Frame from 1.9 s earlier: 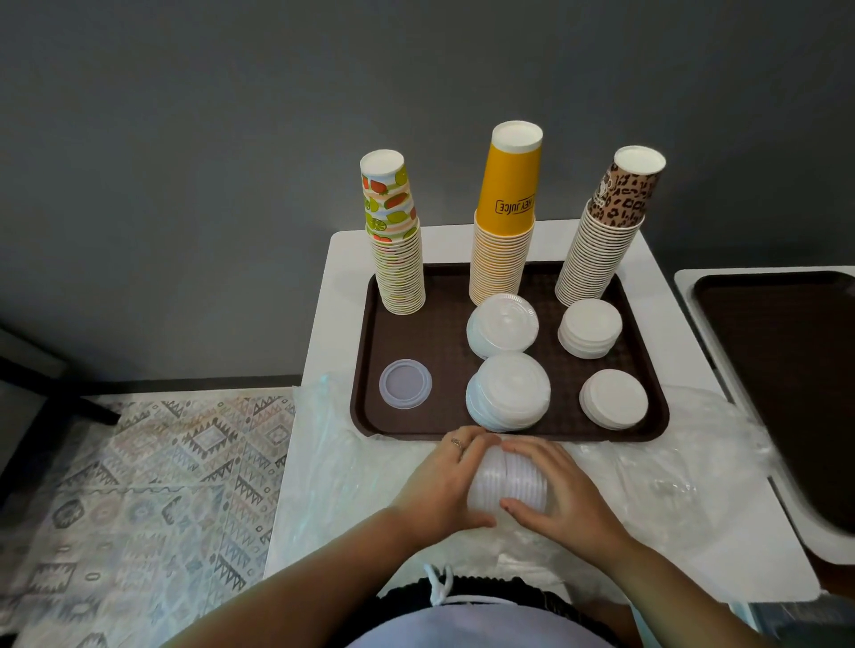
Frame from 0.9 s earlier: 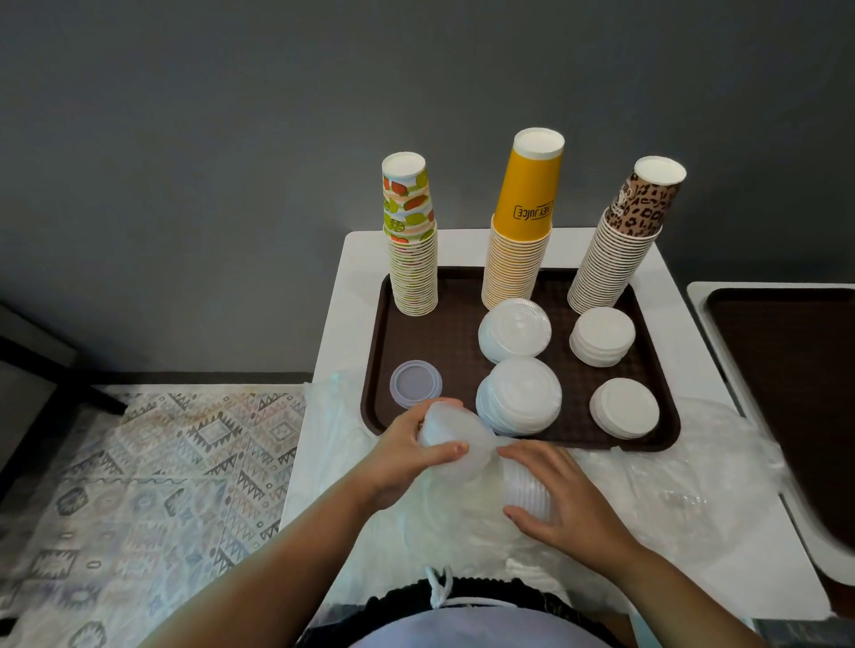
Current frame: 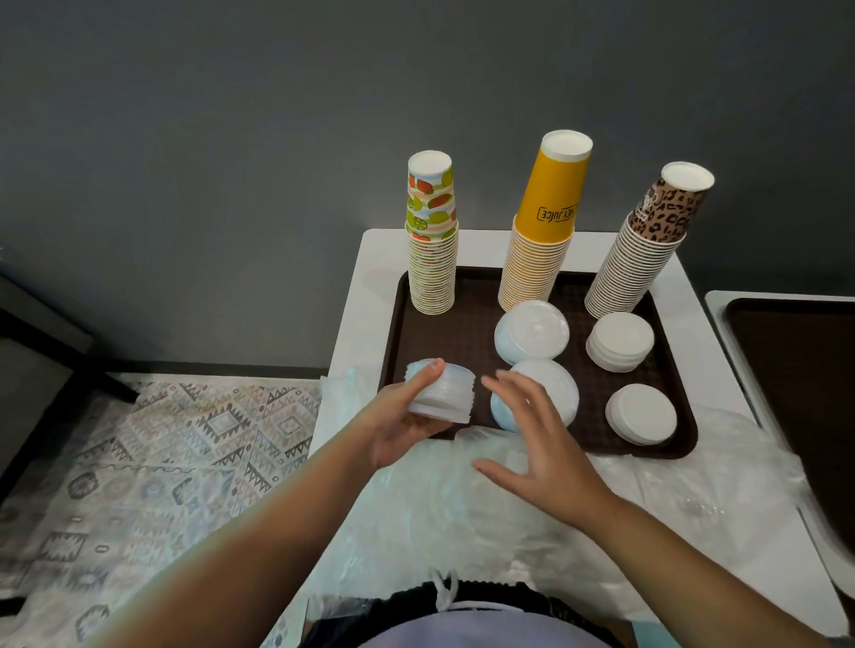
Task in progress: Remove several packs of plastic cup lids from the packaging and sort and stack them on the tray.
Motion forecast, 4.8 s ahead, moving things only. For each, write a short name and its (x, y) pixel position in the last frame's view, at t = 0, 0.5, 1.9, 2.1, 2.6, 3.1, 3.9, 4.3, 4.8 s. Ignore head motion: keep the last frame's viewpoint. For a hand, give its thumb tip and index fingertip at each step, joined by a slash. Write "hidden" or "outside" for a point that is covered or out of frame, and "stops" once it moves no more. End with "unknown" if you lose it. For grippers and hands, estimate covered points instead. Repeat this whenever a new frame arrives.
stack of small translucent lids: (536, 487) (532, 486) (532, 486) (532, 486) (525, 472) (516, 462) (464, 349) (438, 314) (429, 331)
clear plastic lid bag: (497, 497) (497, 497) (497, 497) (497, 497) (497, 497) (526, 506) (502, 479) stops
left hand: (444, 366)/(452, 379) (427, 342)/(430, 366) (486, 407)/(499, 393) (540, 469)/(521, 427) (550, 488)/(514, 438) (512, 444)/(489, 406) (440, 325)/(455, 331) (428, 315)/(420, 315) (414, 331)/(409, 327)
right hand: (470, 457)/(480, 377) (438, 375)/(448, 358) (511, 404)/(506, 387) (568, 444)/(563, 431) (559, 496)/(543, 466) (562, 497)/(542, 473) (466, 367)/(469, 314) (442, 307)/(453, 296) (434, 328)/(445, 317)

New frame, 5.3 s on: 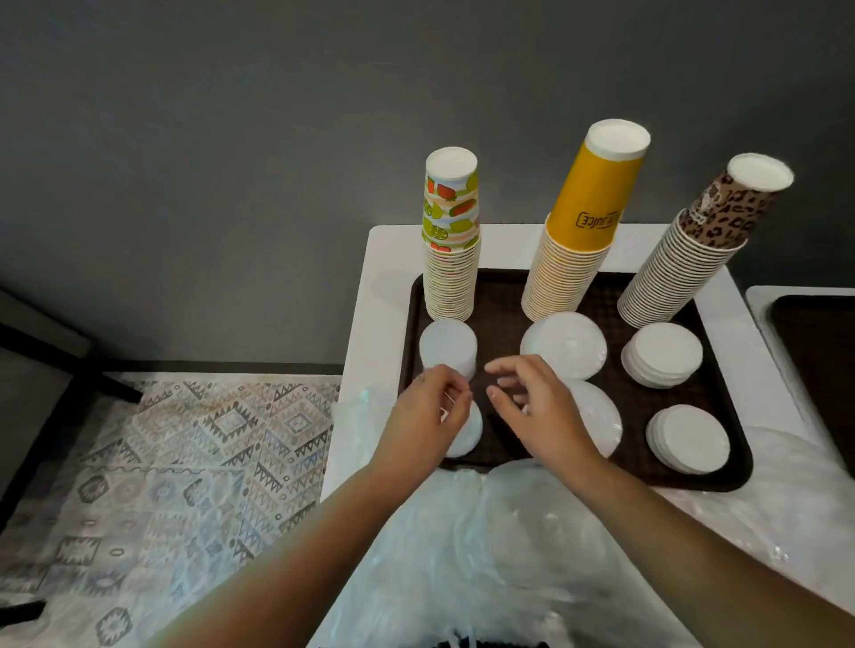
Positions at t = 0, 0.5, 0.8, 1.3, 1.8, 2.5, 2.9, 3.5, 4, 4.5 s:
clear plastic lid bag: (532, 521) (522, 530) (552, 489) (565, 512) (562, 494) (521, 457) (563, 540) (537, 546) (539, 540) (545, 538)
left hand: (467, 389)/(467, 386) (493, 482)/(482, 456) (502, 450)/(503, 434) (560, 473)/(563, 454) (513, 455)/(519, 463) (423, 408)/(422, 413) (483, 553)/(510, 517) (544, 571)/(528, 493) (512, 571)/(496, 498) (477, 540)/(468, 490)
right hand: (486, 387)/(482, 365) (508, 592)/(482, 495) (564, 486)/(551, 488) (596, 443)/(554, 434) (658, 468)/(674, 395) (600, 511)/(586, 521) (633, 550)/(605, 546) (537, 571)/(533, 506) (597, 557)/(590, 508) (629, 562)/(612, 514)

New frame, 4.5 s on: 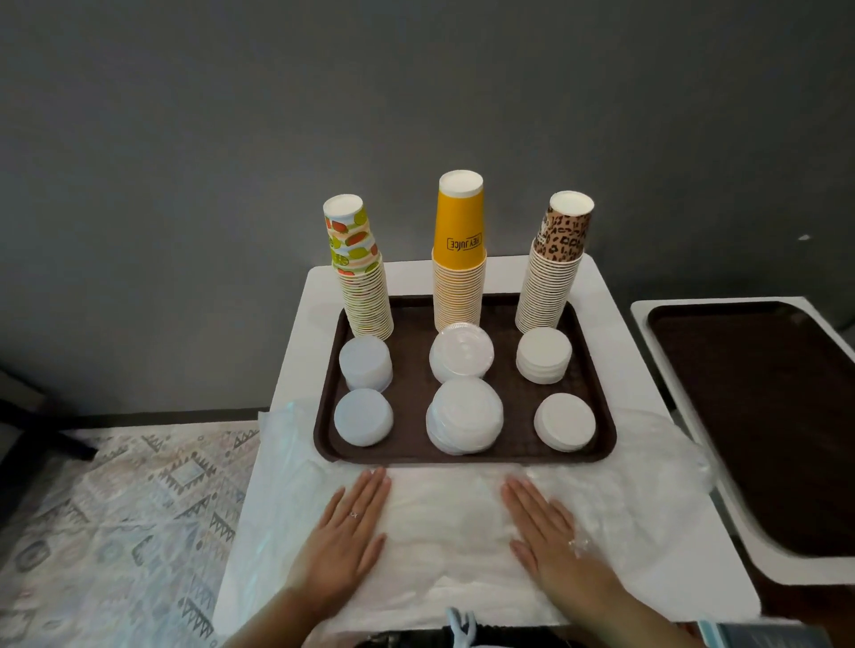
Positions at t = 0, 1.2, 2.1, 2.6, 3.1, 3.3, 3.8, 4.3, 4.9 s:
stack of yellow paper cups: (460, 254) (460, 254) (461, 227) (456, 221) (358, 248) (321, 253) (288, 239) (318, 241) (372, 256)
stack of green and orange patterned paper cups: (358, 270) (358, 270) (358, 270) (358, 270) (358, 270) (358, 270) (363, 265) (389, 262) (454, 260)
left hand: (382, 521)/(381, 482) (415, 266)/(415, 290) (430, 237)/(446, 265) (410, 233)/(416, 265) (414, 333)/(353, 295) (384, 328)/(324, 301) (352, 308)/(299, 280) (360, 308)/(323, 276) (389, 318)/(366, 285)
right hand: (514, 528)/(508, 493) (493, 274)/(484, 294) (490, 245)/(482, 268) (478, 244)/(447, 266) (399, 268)/(370, 305) (366, 276)/(356, 313) (349, 304)/(387, 266) (369, 299)/(402, 255) (434, 297)/(468, 258)

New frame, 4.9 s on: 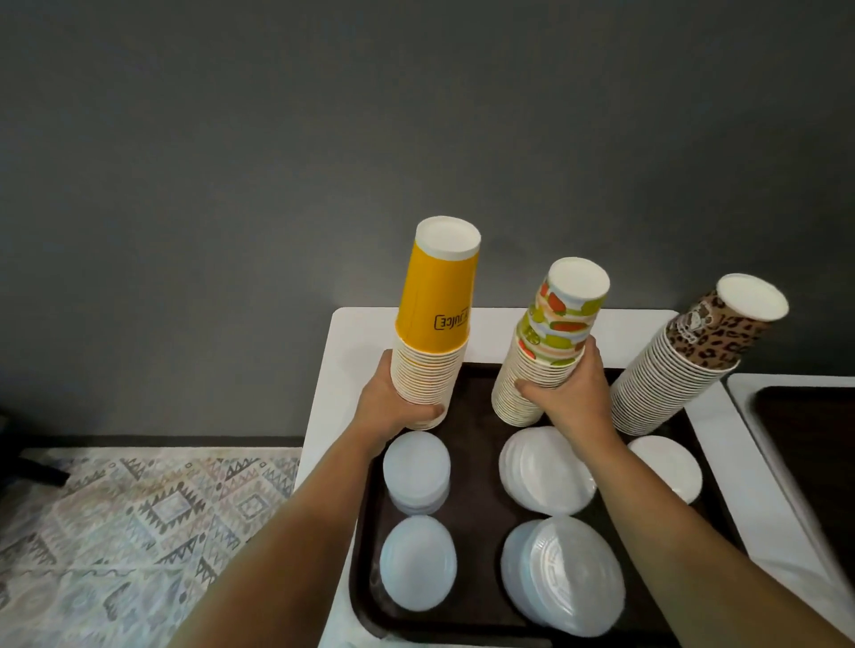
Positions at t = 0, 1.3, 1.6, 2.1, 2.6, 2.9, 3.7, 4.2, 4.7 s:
stack of white lids: (724, 613) (724, 613) (724, 613) (720, 611) (718, 598) (729, 598) (702, 588) (700, 587) (655, 599)
left hand: (452, 411)/(416, 353) (432, 406)/(373, 368) (496, 427)/(458, 391) (713, 593)/(663, 526) (724, 598)/(658, 535) (632, 541)/(611, 503) (592, 550)/(518, 511) (591, 558)/(500, 526) (617, 572)/(511, 538)
right hand: (512, 385)/(559, 333) (554, 417)/(593, 369) (619, 458)/(630, 421) (715, 559)/(723, 515) (710, 576)/(715, 525) (663, 562)/(659, 517) (651, 584)/(679, 514) (662, 613)/(672, 519) (627, 625)/(614, 533)

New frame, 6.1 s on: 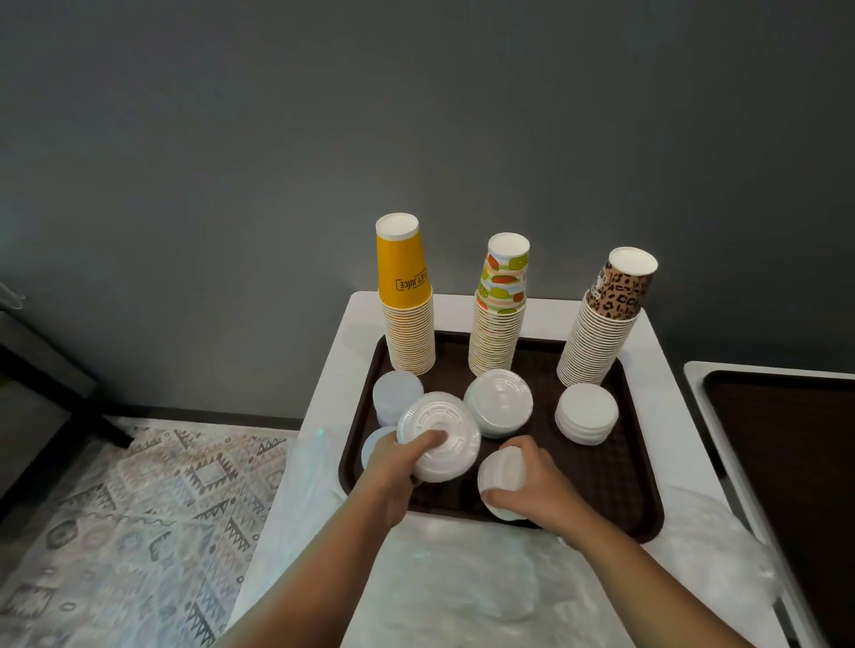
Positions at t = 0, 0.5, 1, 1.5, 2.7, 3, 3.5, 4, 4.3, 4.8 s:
stack of small translucent lids: (378, 448) (378, 448) (378, 448) (378, 448) (490, 476) (542, 486) (599, 493) (585, 484) stops
stack of large clear lids: (438, 436) (337, 417) (320, 425) (354, 432) (456, 457) (511, 466) (568, 469) (521, 457) (436, 450) (396, 459)
stack of white lids: (505, 482) (464, 475) (445, 473) (442, 481) (524, 507) (572, 522) (628, 533) (637, 507) (543, 472) (485, 478)
left hand: (443, 437)/(438, 426) (341, 413)/(335, 407) (328, 421)/(328, 419) (356, 430)/(359, 428) (460, 454)/(461, 453) (513, 462)/(510, 459) (573, 466)/(561, 464) (522, 457)/(517, 452) (440, 451)/(434, 444) (408, 452)/(393, 447)
right hand: (480, 495)/(498, 448) (441, 490)/(460, 436) (423, 493)/(431, 436) (427, 507)/(424, 443) (505, 529)/(507, 461) (550, 540)/(556, 470) (604, 549)/(612, 480) (608, 525)/(616, 456) (515, 485)/(529, 427) (457, 492)/(484, 443)

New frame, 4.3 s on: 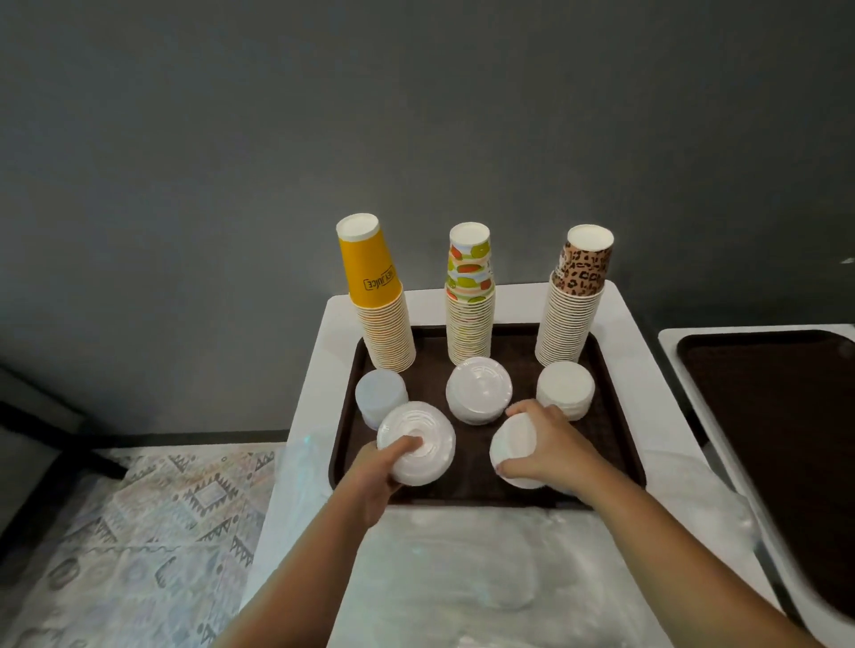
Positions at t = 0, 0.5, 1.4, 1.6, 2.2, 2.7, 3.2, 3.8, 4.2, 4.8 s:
stack of large clear lids: (415, 442) (379, 456) (376, 453) stops
stack of large clear lids: (478, 390) (478, 390) (478, 390) (478, 390) (478, 390) (473, 389) (474, 389) (472, 378) (388, 370) (318, 381)
stack of white lids: (520, 450) (473, 464) (470, 463) (470, 463) stops
left hand: (421, 443)/(415, 437) (388, 447)/(377, 445) (380, 446)/(349, 442) (377, 444)/(347, 438) (359, 422)/(319, 416) (462, 372)/(424, 354) (479, 367)/(443, 371) (478, 367)/(446, 366) (390, 363)/(368, 356) (316, 375)/(306, 371)
right hand: (495, 466)/(504, 409) (443, 481)/(466, 430) (437, 479)/(481, 421) (440, 475)/(482, 422) (465, 445)/(502, 404) (484, 386)/(519, 373) (480, 371)/(493, 369) (481, 356)/(496, 354) (444, 354)/(437, 351) (346, 405)/(364, 369)

